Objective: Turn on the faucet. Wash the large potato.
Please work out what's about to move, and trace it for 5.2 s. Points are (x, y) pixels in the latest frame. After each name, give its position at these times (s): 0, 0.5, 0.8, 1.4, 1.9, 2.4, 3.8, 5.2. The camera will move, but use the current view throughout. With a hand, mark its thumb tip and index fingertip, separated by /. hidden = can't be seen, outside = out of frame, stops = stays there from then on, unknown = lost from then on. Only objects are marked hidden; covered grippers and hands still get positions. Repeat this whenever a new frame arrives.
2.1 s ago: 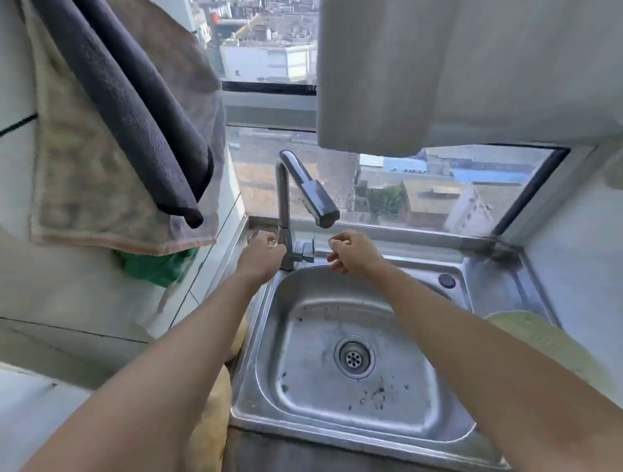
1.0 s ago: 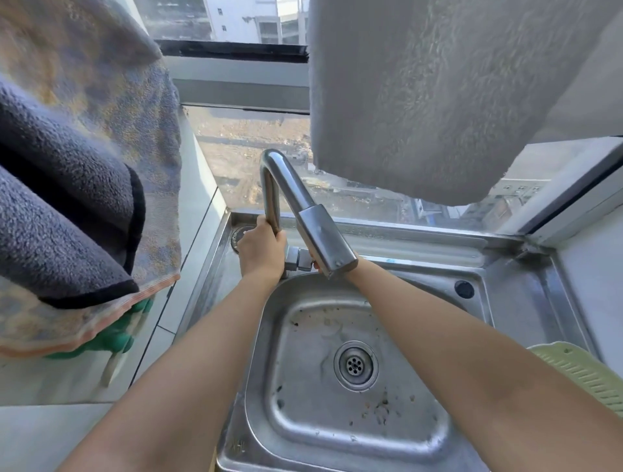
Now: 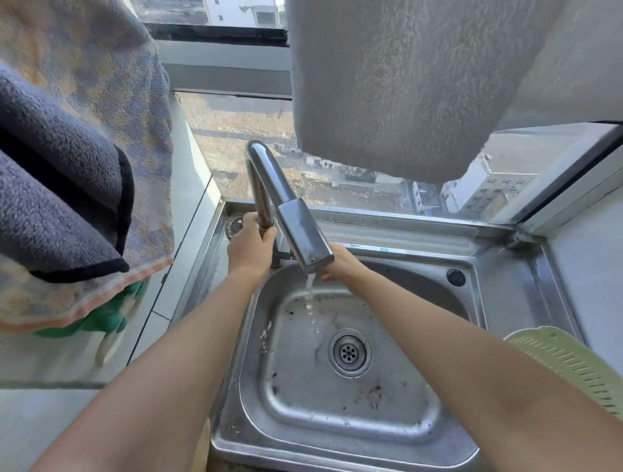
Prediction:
large potato: (201, 450) (201, 450) (176, 456) (194, 426) (300, 355) (297, 334) (310, 331) (317, 335)
left hand: (261, 231)/(256, 237) (195, 371)/(190, 365) (206, 425)/(122, 419) (185, 414)/(175, 404) (293, 334)/(294, 334) (293, 310)/(296, 315) (294, 300)/(298, 310) (297, 281)/(302, 288)
right hand: (311, 245)/(309, 258) (282, 368)/(280, 377) (219, 403)/(220, 409) (170, 386)/(211, 373) (304, 309)/(306, 317) (301, 295)/(307, 285) (309, 282)/(312, 296) (315, 299)/(325, 305)

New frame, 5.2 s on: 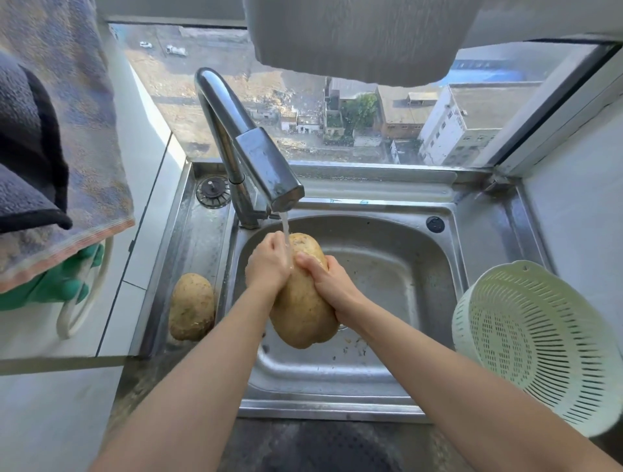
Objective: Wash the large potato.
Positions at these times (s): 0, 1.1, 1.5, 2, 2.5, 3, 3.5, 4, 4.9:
large potato: (302, 291) (287, 303) (291, 300) (290, 298) (294, 291) (296, 294) (292, 292) (298, 293) (296, 286)
left hand: (277, 238)/(283, 246) (279, 251)/(288, 256) (279, 251)/(282, 256) (277, 248)/(278, 255) (290, 236)/(272, 251) (278, 240)/(308, 257) (276, 239)/(302, 249) (280, 240)/(303, 253) (269, 242)/(302, 253)
right hand: (296, 253)/(307, 260) (285, 242)/(288, 242) (288, 248)/(290, 246) (296, 240)/(291, 256) (287, 234)/(297, 245) (292, 232)/(289, 240) (279, 247)/(286, 244) (297, 239)/(296, 246) (301, 244)/(285, 272)

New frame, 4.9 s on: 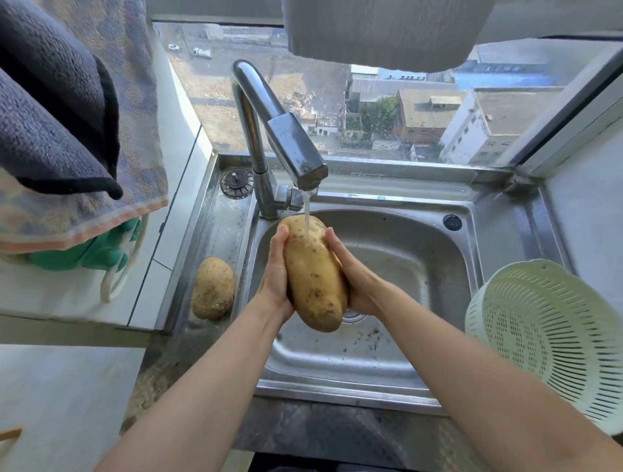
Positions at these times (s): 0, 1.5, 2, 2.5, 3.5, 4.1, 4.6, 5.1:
large potato: (312, 272) (322, 267) (308, 275) (320, 275) (327, 265) (307, 256) (321, 272) (309, 278)
left hand: (289, 228)/(319, 242) (316, 225)/(306, 237) (265, 233)/(293, 244) (307, 254)/(314, 249) (304, 230)/(319, 257) (282, 234)/(319, 247) (317, 254)/(320, 254) (320, 265)/(307, 259)
right hand: (319, 231)/(302, 260) (317, 231)/(325, 229) (295, 238)/(306, 229) (317, 238)/(328, 232) (337, 227)/(321, 253) (305, 280)/(315, 222) (329, 225)/(325, 227) (298, 226)/(303, 218)

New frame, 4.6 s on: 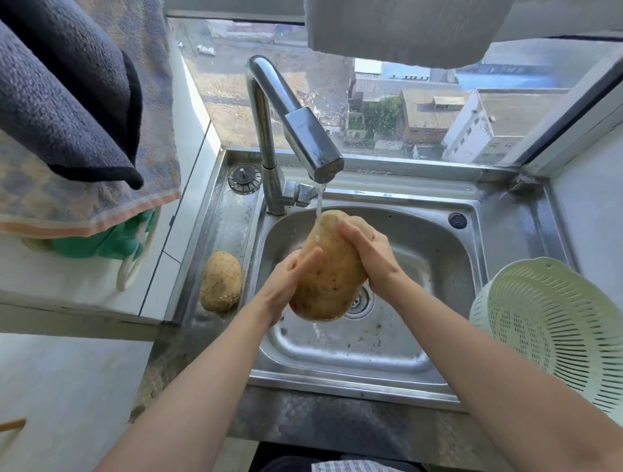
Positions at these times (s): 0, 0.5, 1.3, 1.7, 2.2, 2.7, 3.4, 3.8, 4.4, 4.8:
large potato: (329, 267) (316, 272) (313, 275) (316, 275) (318, 280) (315, 280) (313, 281) (312, 282) (317, 281) (320, 279)
left hand: (326, 248)/(327, 249) (329, 259)/(314, 254) (326, 268)/(304, 257) (329, 270)/(307, 257) (333, 275)/(308, 257) (322, 271)/(307, 264) (323, 279)/(301, 263) (322, 287)/(299, 265) (326, 286)/(303, 261) (329, 283)/(308, 259)
right hand: (338, 220)/(333, 223) (307, 221)/(311, 214) (301, 229)/(303, 222) (310, 232)/(309, 220) (306, 222)/(313, 220) (307, 236)/(319, 232) (310, 236)/(316, 230) (309, 243)/(309, 229) (313, 242)/(313, 237) (314, 240)/(314, 235)

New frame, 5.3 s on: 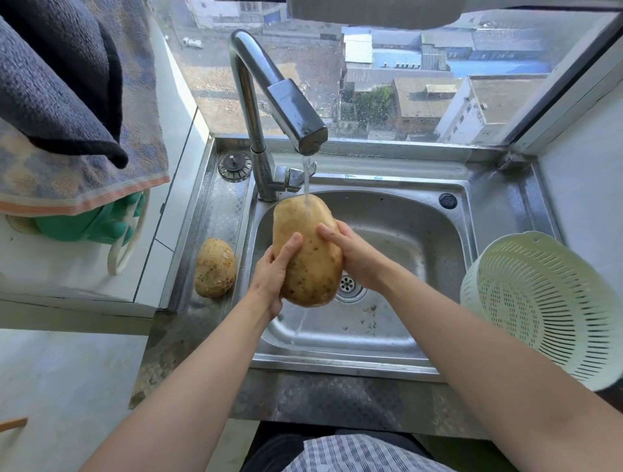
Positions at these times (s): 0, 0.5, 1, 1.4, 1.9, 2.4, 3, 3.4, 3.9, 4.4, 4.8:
large potato: (308, 250) (307, 242) (299, 241) (321, 236) (323, 234) (327, 231) (326, 233) (320, 228) (301, 240) (310, 253) (311, 252)
left hand: (307, 236)/(301, 241) (296, 220)/(305, 239) (281, 219)/(302, 240) (311, 210)/(311, 238) (311, 233)/(317, 237) (312, 234)/(319, 234) (297, 256)/(286, 220) (334, 260)/(311, 209) (316, 256)/(287, 219) (312, 227)/(293, 219) (280, 200)/(287, 213)
right hand: (316, 227)/(317, 223) (320, 232)/(310, 238) (311, 232)/(304, 237) (323, 214)/(321, 230) (322, 210)/(324, 226) (324, 207)/(332, 221) (326, 206)/(328, 223) (338, 197)/(333, 231) (293, 237)/(300, 204) (299, 210)/(311, 205) (309, 234)/(315, 201)

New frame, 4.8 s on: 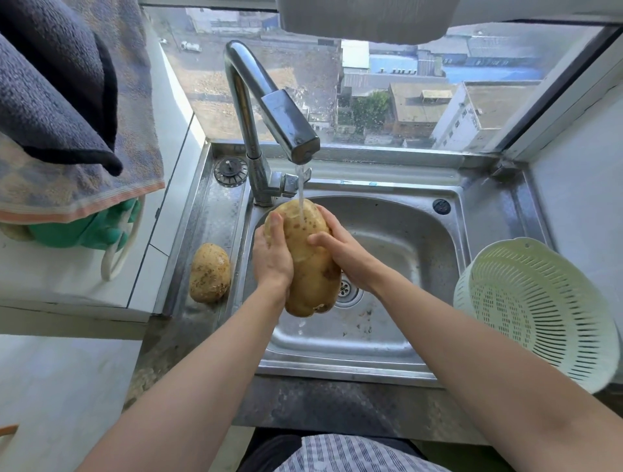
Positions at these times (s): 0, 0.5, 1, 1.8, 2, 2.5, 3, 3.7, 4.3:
large potato: (305, 258) (302, 259) (314, 255) (324, 254) (323, 254) (312, 253) (307, 260) (314, 241) (316, 234)
left hand: (273, 206)/(282, 218) (262, 215)/(279, 222) (295, 214)/(300, 222) (308, 231)/(315, 231) (310, 228)/(317, 228) (299, 217)/(314, 230) (275, 218)/(296, 229) (294, 211)/(296, 198) (306, 208)/(302, 202)
right hand: (303, 240)/(309, 207) (303, 236)/(303, 209) (315, 230)/(319, 207) (324, 215)/(334, 212) (321, 215)/(335, 209) (298, 217)/(318, 219) (292, 264)/(307, 215) (301, 273)/(319, 214) (306, 268)/(329, 206)

